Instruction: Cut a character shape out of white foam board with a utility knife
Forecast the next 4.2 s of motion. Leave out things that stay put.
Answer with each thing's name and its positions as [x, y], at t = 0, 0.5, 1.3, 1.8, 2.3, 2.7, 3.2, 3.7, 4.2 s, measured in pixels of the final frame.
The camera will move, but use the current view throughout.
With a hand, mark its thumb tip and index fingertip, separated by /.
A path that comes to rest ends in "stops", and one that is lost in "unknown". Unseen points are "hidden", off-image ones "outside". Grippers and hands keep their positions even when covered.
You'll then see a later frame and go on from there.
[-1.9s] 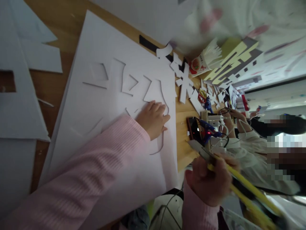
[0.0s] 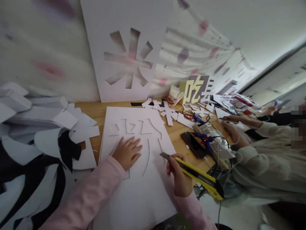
yellow utility knife: [193, 174] [166, 148] [160, 151] [160, 153] [161, 155] [160, 158] [162, 165] [164, 168] [166, 161]
right hand: [171, 155]/[172, 156] [149, 138]/[151, 141] [147, 141]/[149, 143] [147, 143]/[149, 144] [148, 145]/[149, 146] [147, 147]/[149, 149] [148, 153]/[149, 154] [148, 156]/[150, 158] [147, 153]/[152, 157]

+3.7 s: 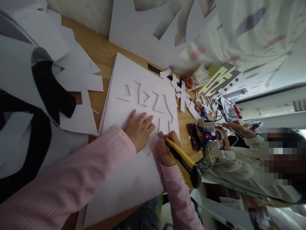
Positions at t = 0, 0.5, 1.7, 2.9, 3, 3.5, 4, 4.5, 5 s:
yellow utility knife: [182, 159] [185, 152] [171, 171] [196, 191] [200, 188] [185, 175] [182, 168] [173, 177] [164, 191]
right hand: [162, 138]/[165, 142] [161, 135]/[166, 141] [158, 147]/[160, 152] [167, 152]/[168, 155] [168, 151]/[169, 153] [162, 148]/[162, 149] [162, 143]/[161, 144] [158, 148]/[160, 153] [154, 156]/[157, 164]

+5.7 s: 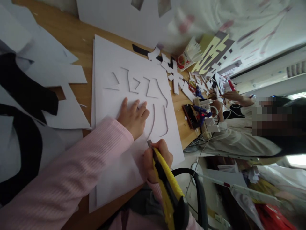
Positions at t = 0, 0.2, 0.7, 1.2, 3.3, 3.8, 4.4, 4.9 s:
yellow utility knife: [167, 184] [195, 182] [191, 161] [198, 163] hidden [201, 156] [201, 158] [200, 158]
white foam board with 粉 character cutout: [130, 111] [130, 111] [130, 111] [130, 111] [137, 115] [137, 114] [134, 117] [132, 118]
left hand: [145, 117]/[148, 112] [145, 117]/[147, 112] [150, 129]/[149, 127] [148, 136]/[145, 140] [163, 171]/[158, 149] [161, 171]/[158, 149] [155, 169]/[157, 152] [155, 170]/[156, 153]
right hand: [150, 149]/[152, 154] [165, 145]/[167, 147] [177, 136]/[171, 135] [185, 138]/[178, 137] unknown

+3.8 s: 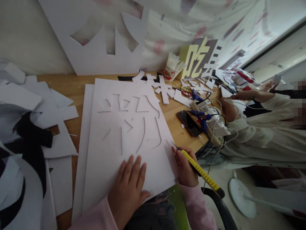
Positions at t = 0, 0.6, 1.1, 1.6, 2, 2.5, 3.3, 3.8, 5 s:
yellow utility knife: [198, 169] [197, 172] [196, 172] [195, 171] [195, 173] [196, 176] [196, 177] [198, 199] [154, 135]
left hand: [152, 192]/[146, 165] [145, 190]/[143, 169] [145, 192]/[143, 171] [147, 192]/[143, 171] [145, 192]/[143, 172] [148, 194]/[143, 172] [149, 196]/[142, 172] [135, 187]/[140, 171] [146, 187]/[142, 170]
right hand: [178, 151]/[179, 149] [175, 152]/[175, 150] [174, 153]/[175, 150] [175, 152]/[175, 150] [174, 155]/[175, 152] [175, 158]/[176, 154] [175, 157]/[176, 154] [169, 171]/[171, 166] [132, 150]/[139, 150]

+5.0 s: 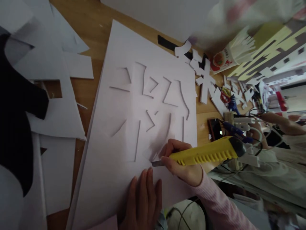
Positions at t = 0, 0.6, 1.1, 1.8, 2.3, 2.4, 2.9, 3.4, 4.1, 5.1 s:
yellow utility knife: [203, 154] [196, 138] [194, 134] [192, 127] [223, 114] [261, 119] [286, 215] [196, 180] [193, 181] [197, 186]
left hand: [160, 202]/[160, 181] [160, 196]/[166, 180] unknown
right hand: [160, 158]/[169, 160] [158, 160]/[166, 157] [158, 157]/[166, 154] [161, 149]/[169, 146] [181, 128]/[192, 132] [210, 120]/[220, 131] [225, 189]/[207, 175] [162, 170]/[163, 170] [157, 167]/[158, 171] [157, 169]/[159, 175]

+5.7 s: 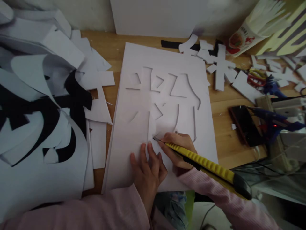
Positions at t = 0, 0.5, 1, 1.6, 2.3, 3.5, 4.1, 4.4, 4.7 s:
yellow utility knife: [203, 165] [203, 163] [202, 161] [224, 135] [194, 126] [195, 132] [192, 127] [190, 122] [194, 114]
left hand: [151, 164]/[158, 157] [154, 165]/[159, 157] [157, 165]/[160, 156] [153, 164]/[159, 156] [150, 179]/[155, 154] [149, 153]/[153, 147] stops

